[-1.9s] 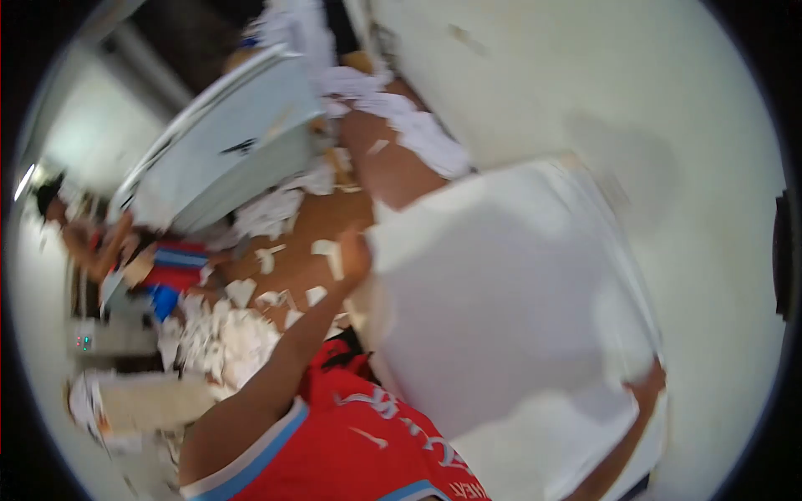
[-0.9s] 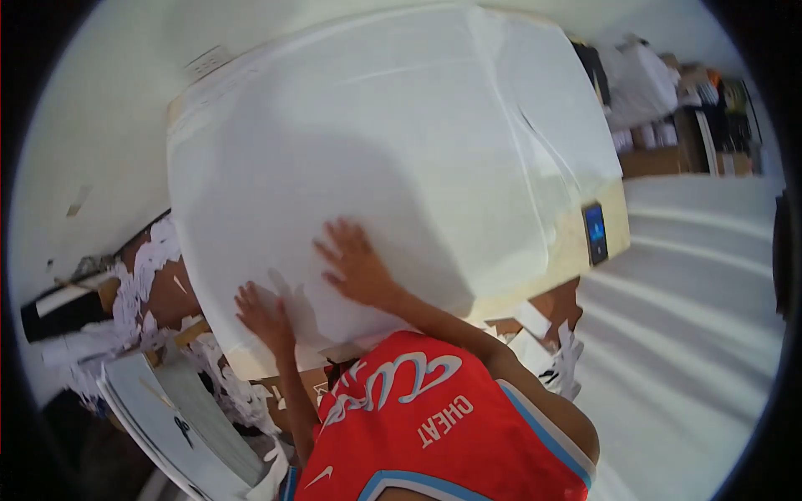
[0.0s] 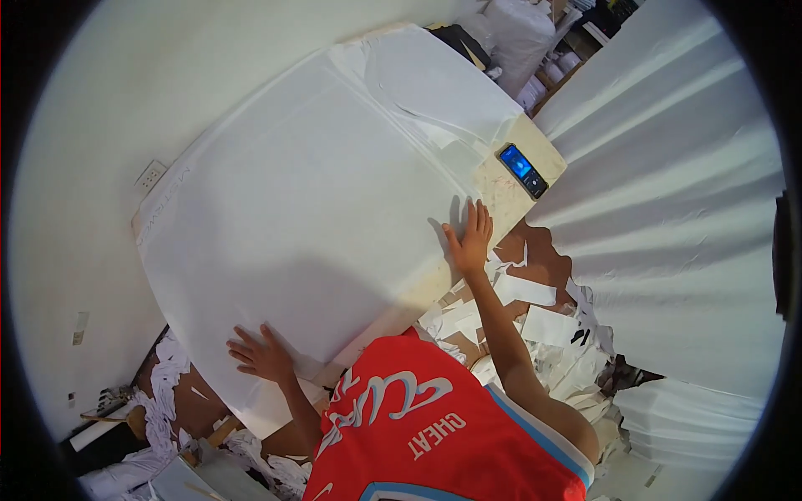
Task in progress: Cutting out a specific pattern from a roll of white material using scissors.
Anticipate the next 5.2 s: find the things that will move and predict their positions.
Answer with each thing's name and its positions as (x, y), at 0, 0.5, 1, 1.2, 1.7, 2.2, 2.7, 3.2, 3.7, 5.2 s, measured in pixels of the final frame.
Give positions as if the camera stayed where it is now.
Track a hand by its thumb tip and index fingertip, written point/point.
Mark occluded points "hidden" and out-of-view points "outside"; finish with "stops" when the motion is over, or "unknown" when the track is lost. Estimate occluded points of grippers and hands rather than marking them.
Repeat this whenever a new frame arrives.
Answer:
right hand: (444, 227)/(470, 202) (340, 286)/(336, 251) (418, 199)/(428, 173) (402, 197)/(416, 170) (214, 259)/(204, 234) (282, 127)/(289, 105) (258, 145)/(263, 123) (443, 207)/(468, 187) (456, 203)/(480, 187) (377, 241)/(389, 208)

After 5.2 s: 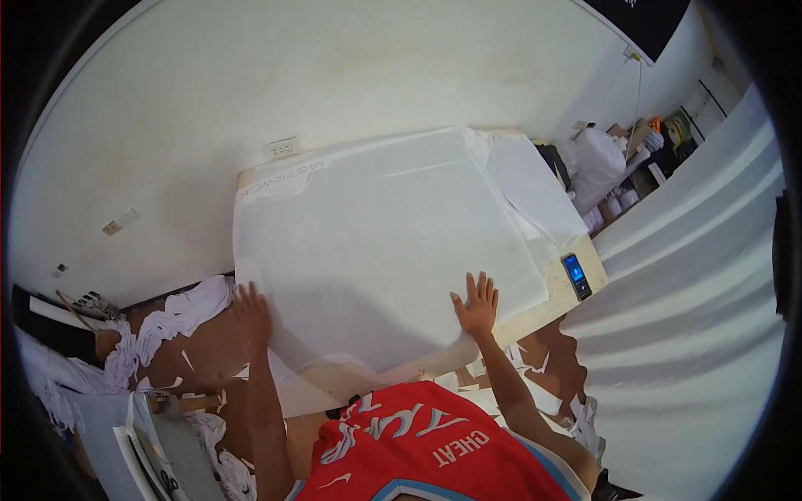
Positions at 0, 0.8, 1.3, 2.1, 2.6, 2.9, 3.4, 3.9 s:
left hand: (262, 302)/(249, 286) (375, 489)/(372, 486) (322, 499)/(326, 494) outside outside outside outside outside
right hand: (454, 296)/(472, 274) (311, 316)/(306, 292) (237, 461)/(231, 451) (184, 480)/(175, 480) (186, 478)/(177, 478) (185, 471)/(178, 472) (184, 462)/(177, 461) (185, 468)/(180, 471)

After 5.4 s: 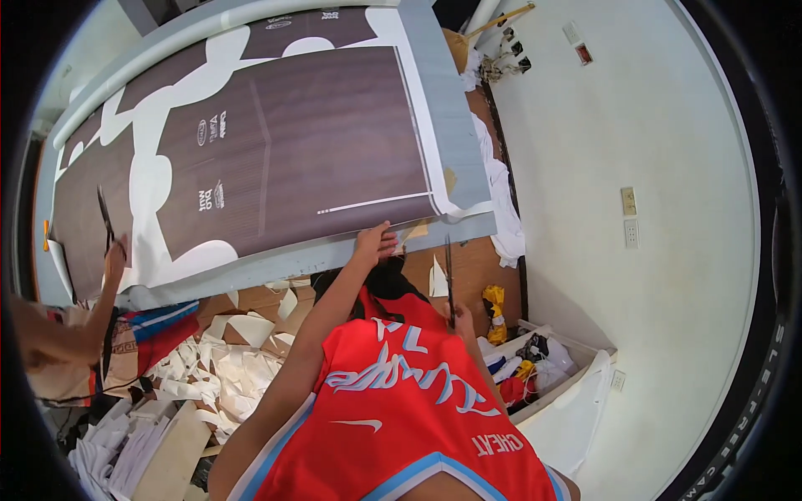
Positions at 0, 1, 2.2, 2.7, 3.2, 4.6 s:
black-handled scissors: (450, 286) (413, 259) (407, 205) (404, 178) (404, 162) (386, 81)
printed pattern paper sheet: (251, 150) (260, 148) (253, 154) (250, 149) (251, 141) (249, 120)
left hand: (388, 220)/(389, 228) (404, 224)/(402, 232) (400, 225)/(400, 233) (405, 227)/(403, 236) (406, 231)/(406, 240) (408, 243)/(409, 250)
right hand: (445, 306)/(448, 311) (405, 281)/(413, 284) (400, 217)/(407, 232) (397, 193)/(405, 209) (396, 174)/(407, 189) (378, 84)/(386, 101)

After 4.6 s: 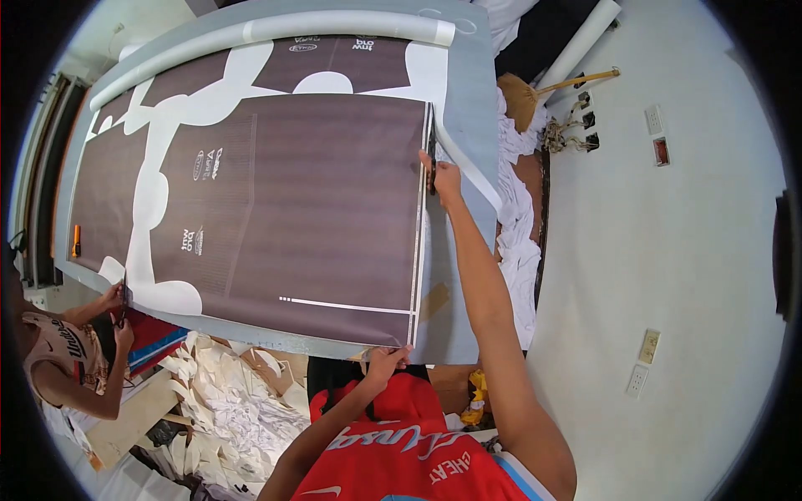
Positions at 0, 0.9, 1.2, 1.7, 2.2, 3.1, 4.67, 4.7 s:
black-handled scissors: (432, 150) (482, 295) (514, 305) (546, 197) (469, 119) (477, 116) (468, 124) (467, 123)
printed pattern paper sheet: (251, 188) (253, 197) (262, 187) (277, 178) (290, 161) (297, 113) stops
white paper strip: (469, 167) (469, 167) (469, 167) (469, 167) (493, 108) (489, 90) (483, 114) (482, 114)
left hand: (408, 348)/(406, 354) (395, 325)/(398, 328) (386, 317)/(388, 318) (408, 247)/(406, 247) (427, 126)/(430, 130) (438, 124)/(440, 132) (436, 130)/(439, 134) (436, 130)/(439, 134)
right hand: (421, 154)/(427, 176) (480, 315)/(491, 324) (517, 328)/(528, 330) (554, 223)/(562, 225) (490, 132)/(503, 130) (504, 125)/(510, 118) (493, 135)/(503, 135) (491, 136)/(502, 135)

